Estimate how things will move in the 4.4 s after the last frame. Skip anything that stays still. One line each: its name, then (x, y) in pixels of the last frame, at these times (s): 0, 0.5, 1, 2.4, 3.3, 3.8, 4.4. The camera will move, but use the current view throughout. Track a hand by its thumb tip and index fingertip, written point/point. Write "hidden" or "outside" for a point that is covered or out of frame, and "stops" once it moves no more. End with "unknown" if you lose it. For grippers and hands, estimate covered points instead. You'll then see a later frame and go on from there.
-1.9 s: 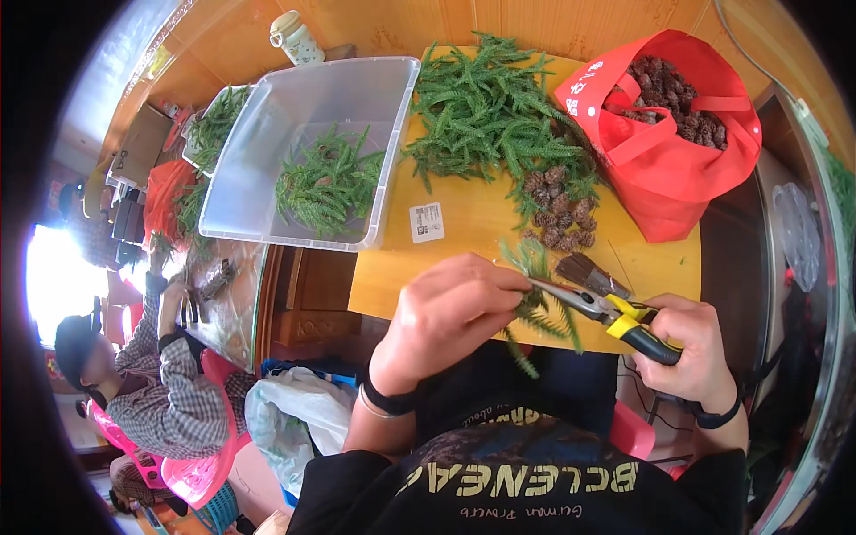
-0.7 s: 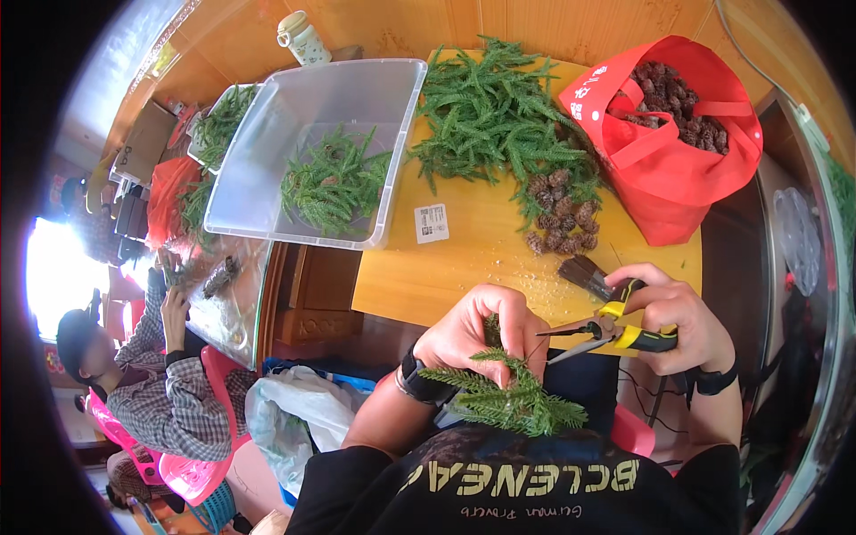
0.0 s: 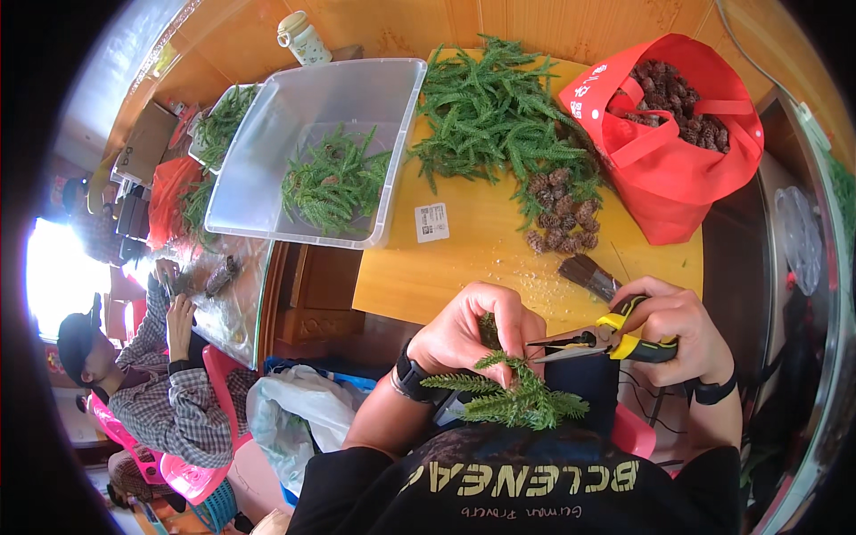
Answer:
yellow and black needle-nose pliers: (611, 338) (613, 303) (625, 314) (630, 306) (614, 306) (613, 321) (607, 308)
green fir sprig with pine cone: (516, 393) (530, 298) (525, 349) (522, 354) (524, 309) (511, 367) (522, 317)
left hand: (501, 387)/(505, 352) (509, 310)/(510, 303) (518, 346)/(515, 313) (528, 340)/(529, 328) (515, 314)/(520, 299) (517, 351)/(525, 336) (517, 318)/(524, 303)
right hand: (638, 362)/(656, 345) (645, 354)/(662, 347) (653, 364)/(679, 342) (660, 353)/(690, 336) (645, 352)/(670, 345) (640, 362)/(667, 340) (639, 358)/(664, 349)

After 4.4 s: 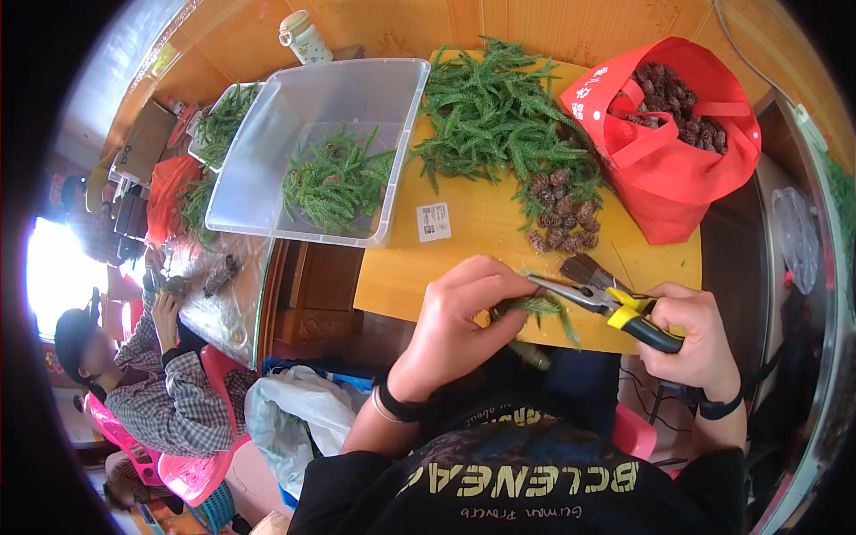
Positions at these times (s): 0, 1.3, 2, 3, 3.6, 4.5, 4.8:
yellow and black needle-nose pliers: (610, 305) (619, 332) (632, 302) (624, 314) (621, 335) (624, 355) (647, 310)
green fir sprig with pine cone: (527, 313) (516, 379) (529, 341) (529, 339) (531, 332) (528, 328) (535, 315)
left hand: (521, 314)/(529, 299) (524, 359)/(540, 360) (532, 322)/(546, 310) (537, 334)/(531, 308) (539, 350)/(530, 311) (536, 339)/(527, 315) (543, 326)/(524, 301)
right hand: (641, 354)/(666, 345) (640, 358)/(662, 347) (653, 346)/(680, 333) (648, 346)/(672, 336) (660, 360)/(681, 347) (672, 397)/(646, 406) (653, 374)/(667, 341)

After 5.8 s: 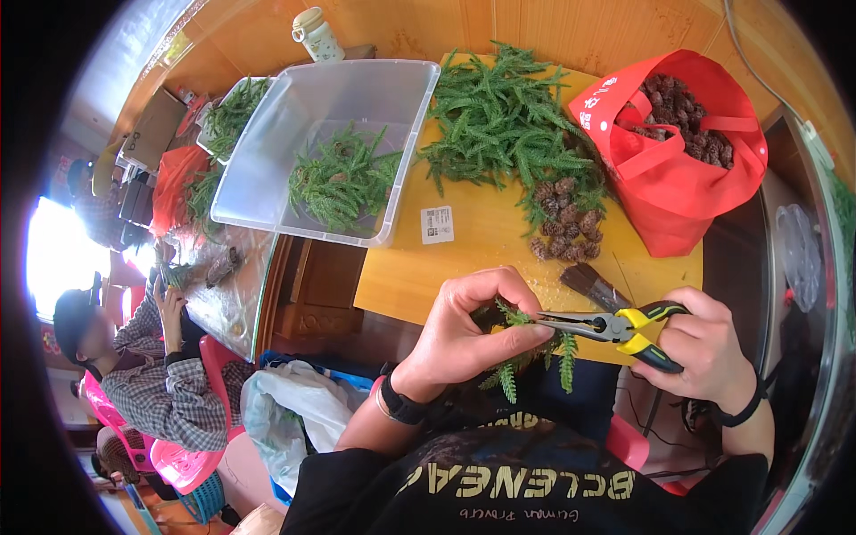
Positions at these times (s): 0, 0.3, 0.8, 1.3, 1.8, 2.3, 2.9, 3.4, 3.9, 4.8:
yellow and black needle-nose pliers: (623, 329) (628, 323) (630, 330) (628, 334) (629, 327) (626, 328) (639, 323) (640, 342) (642, 341) (627, 305)
green fir sprig with pine cone: (530, 342) (534, 341) (534, 364) (536, 356) (537, 347) (536, 345) (541, 368) (533, 384) (530, 380) (528, 330)
left hand: (542, 337)/(528, 326) (550, 338)/(535, 323) (549, 354)/(534, 340) (552, 350)/(534, 338) (554, 347)/(542, 322) (548, 338)/(541, 320) (547, 366)/(558, 331) (542, 387)/(564, 355) (539, 379)/(559, 347) (540, 326)/(534, 298)
right hand: (641, 367)/(669, 350) (644, 367)/(670, 346) (643, 364)/(668, 344) (646, 377)/(663, 352) (643, 374)/(662, 352) (641, 374)/(664, 355) (649, 368)/(665, 340) (649, 356)/(673, 343) (657, 349)/(679, 337) (643, 353)/(656, 329)

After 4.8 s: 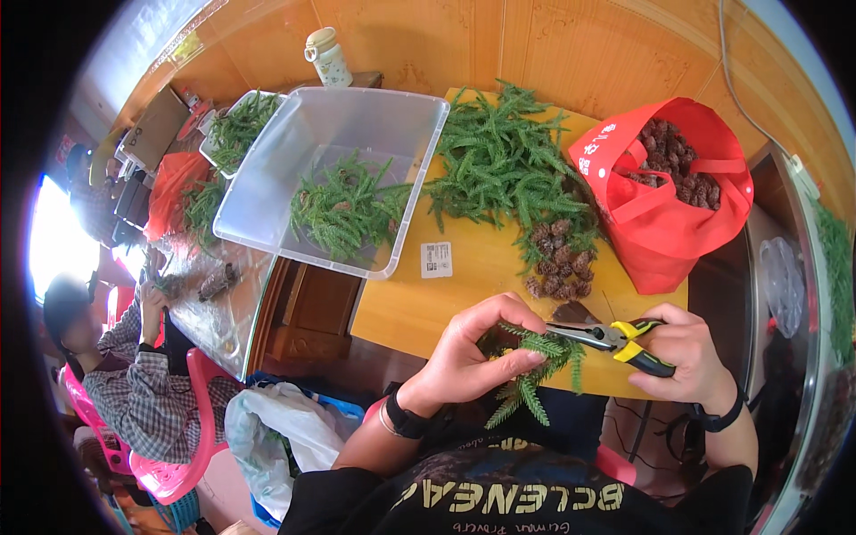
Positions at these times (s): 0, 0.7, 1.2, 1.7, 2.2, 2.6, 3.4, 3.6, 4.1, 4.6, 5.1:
yellow and black needle-nose pliers: (618, 340) (621, 351) (618, 363) (620, 355) (616, 353) (627, 350) (623, 371) (621, 368) (630, 336) (655, 316) (641, 322)
green fir sprig with pine cone: (530, 362) (526, 389) (531, 395) (542, 380) (544, 372) (541, 384) (531, 410) (532, 400) (545, 362) (522, 303) (383, 210)
left hand: (540, 359)/(536, 333) (536, 370)/(539, 349) (532, 388)/(547, 363) (549, 376)/(543, 350) (549, 366)/(540, 343) (544, 369)/(544, 344) (534, 406)/(550, 380) (544, 399)/(542, 374) (551, 363)/(542, 339) (512, 299)/(509, 269) (372, 217)/(366, 200)
right hand: (632, 382)/(644, 360) (639, 387)/(652, 365) (637, 388)/(658, 370) (636, 395)/(648, 373) (632, 396)/(647, 379) (639, 396)/(650, 371) (644, 387)/(667, 370) (644, 386)/(670, 372) (641, 387)/(656, 364) (656, 345)/(660, 351) (664, 353)/(670, 349)

